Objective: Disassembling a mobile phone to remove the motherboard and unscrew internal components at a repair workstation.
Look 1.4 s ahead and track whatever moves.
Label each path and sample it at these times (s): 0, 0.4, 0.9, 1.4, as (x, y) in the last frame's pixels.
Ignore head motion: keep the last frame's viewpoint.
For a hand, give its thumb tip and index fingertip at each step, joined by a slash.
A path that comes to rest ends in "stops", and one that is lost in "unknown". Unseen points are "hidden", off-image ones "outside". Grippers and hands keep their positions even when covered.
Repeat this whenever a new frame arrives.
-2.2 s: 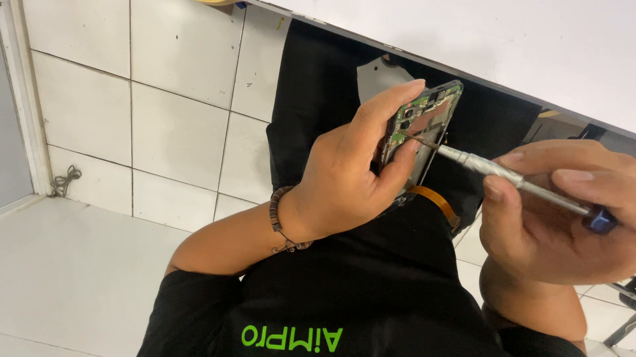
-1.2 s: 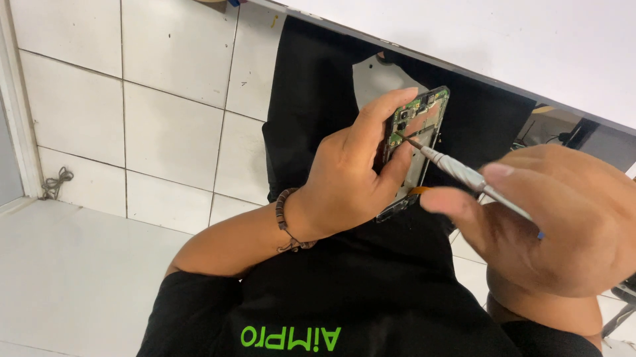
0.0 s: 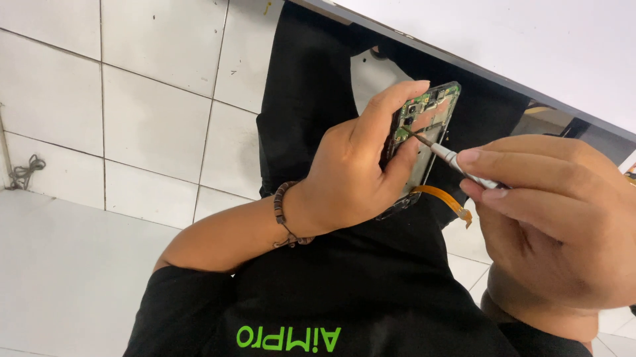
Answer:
opened phone chassis with motherboard and orange flex cable: (421, 142) (426, 139) (426, 147) (449, 192)
silver screwdriver with blue cap: (467, 169) (488, 176) (485, 175) (509, 263)
left hand: (415, 140)/(422, 90) (418, 138)/(423, 89) (421, 142)/(425, 94) (444, 207)/(442, 152)
right hand: (475, 179)/(497, 194) (472, 182)/(530, 183) (463, 180)/(523, 186) (495, 269)/(525, 277)

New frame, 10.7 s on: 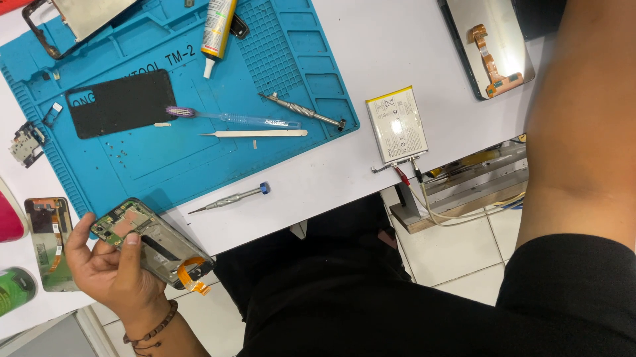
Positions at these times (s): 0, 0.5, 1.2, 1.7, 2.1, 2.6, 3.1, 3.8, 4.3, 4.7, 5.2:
opened phone chassis with motherboard and orange flex cable: (154, 243) (155, 238) (197, 296) (182, 301) (192, 297) (194, 299) (197, 297) (200, 293) (189, 301) (181, 302) (181, 305)
left hand: (129, 234)/(88, 221) (134, 232)/(92, 215) (171, 296)/(137, 273) (170, 302)/(138, 281) (178, 299)/(147, 276) (178, 302)/(151, 278) (186, 303)/(158, 279) (195, 306)/(168, 288) (186, 309)/(156, 287) (175, 306)/(156, 297) (173, 307)/(157, 303)

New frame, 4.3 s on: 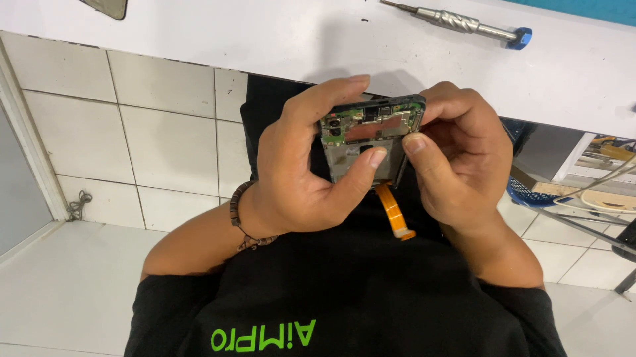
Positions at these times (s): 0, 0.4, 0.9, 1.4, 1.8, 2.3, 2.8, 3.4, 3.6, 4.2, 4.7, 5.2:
left hand: (377, 149)/(357, 90) (392, 138)/(377, 107) (393, 139)/(374, 118) (389, 139)/(374, 116) (389, 138)/(374, 118) (382, 137)/(385, 117) (383, 141)/(380, 124) (381, 144)/(378, 127) (379, 146)/(377, 125) (378, 141)/(379, 122) (377, 139)/(377, 124) (383, 140)/(380, 125)
right hand: (414, 133)/(419, 119) (408, 143)/(416, 131) (407, 141)/(416, 129) (405, 143)/(417, 133) (402, 145)/(409, 135) (399, 147)/(407, 134) stops

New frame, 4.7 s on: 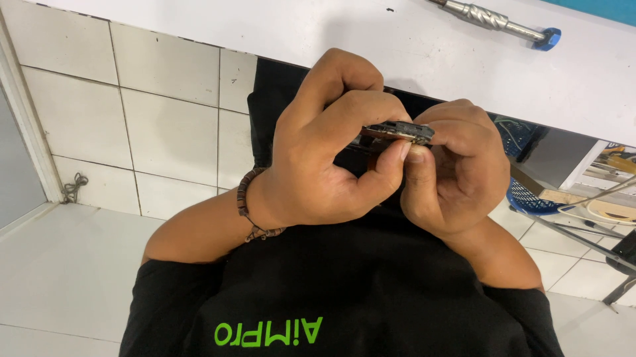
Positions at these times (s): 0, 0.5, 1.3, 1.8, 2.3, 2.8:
opened phone chassis with motherboard and orange flex cable: (396, 133) (395, 133) (392, 136) (387, 128) (357, 103) (372, 81)
left hand: (401, 134)/(402, 118) (408, 135)/(405, 119) (401, 136)/(402, 123) (399, 135)/(402, 117) (343, 75)/(342, 28) (334, 42)/outside
right hand: (417, 145)/(425, 134) (418, 145)/(429, 134) (414, 144)/(425, 138) (417, 139)/(425, 133) (430, 134)/(421, 94) (436, 117)/(426, 86)

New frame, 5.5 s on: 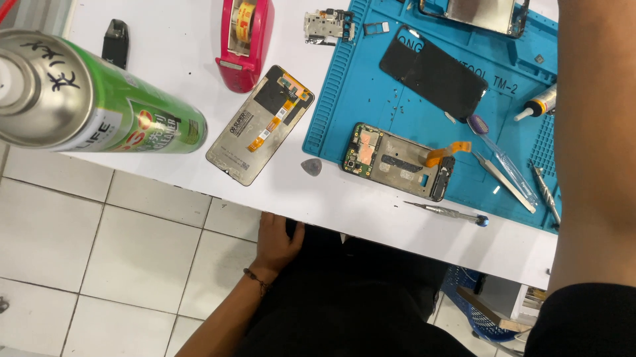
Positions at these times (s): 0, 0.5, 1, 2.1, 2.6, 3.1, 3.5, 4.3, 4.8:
opened phone chassis with motherboard and orange flex cable: (397, 162) (397, 162) (397, 162) (397, 162) (397, 162) (397, 162) (397, 162) (417, 176) (454, 191)
Meetoo replacement phone screen: hidden hidden hidden (303, 70) (321, 88) (388, 149) (516, 196) (607, 242) (630, 236)
left hand: (302, 220)/(296, 206) (301, 238)/(309, 225) (326, 85)/(329, 42) (252, 88)/(249, 100) (248, 112)/(249, 119) (321, 154)/(314, 158) (450, 219)/(453, 202) (396, 198)/(418, 155) (446, 187)/(457, 180)

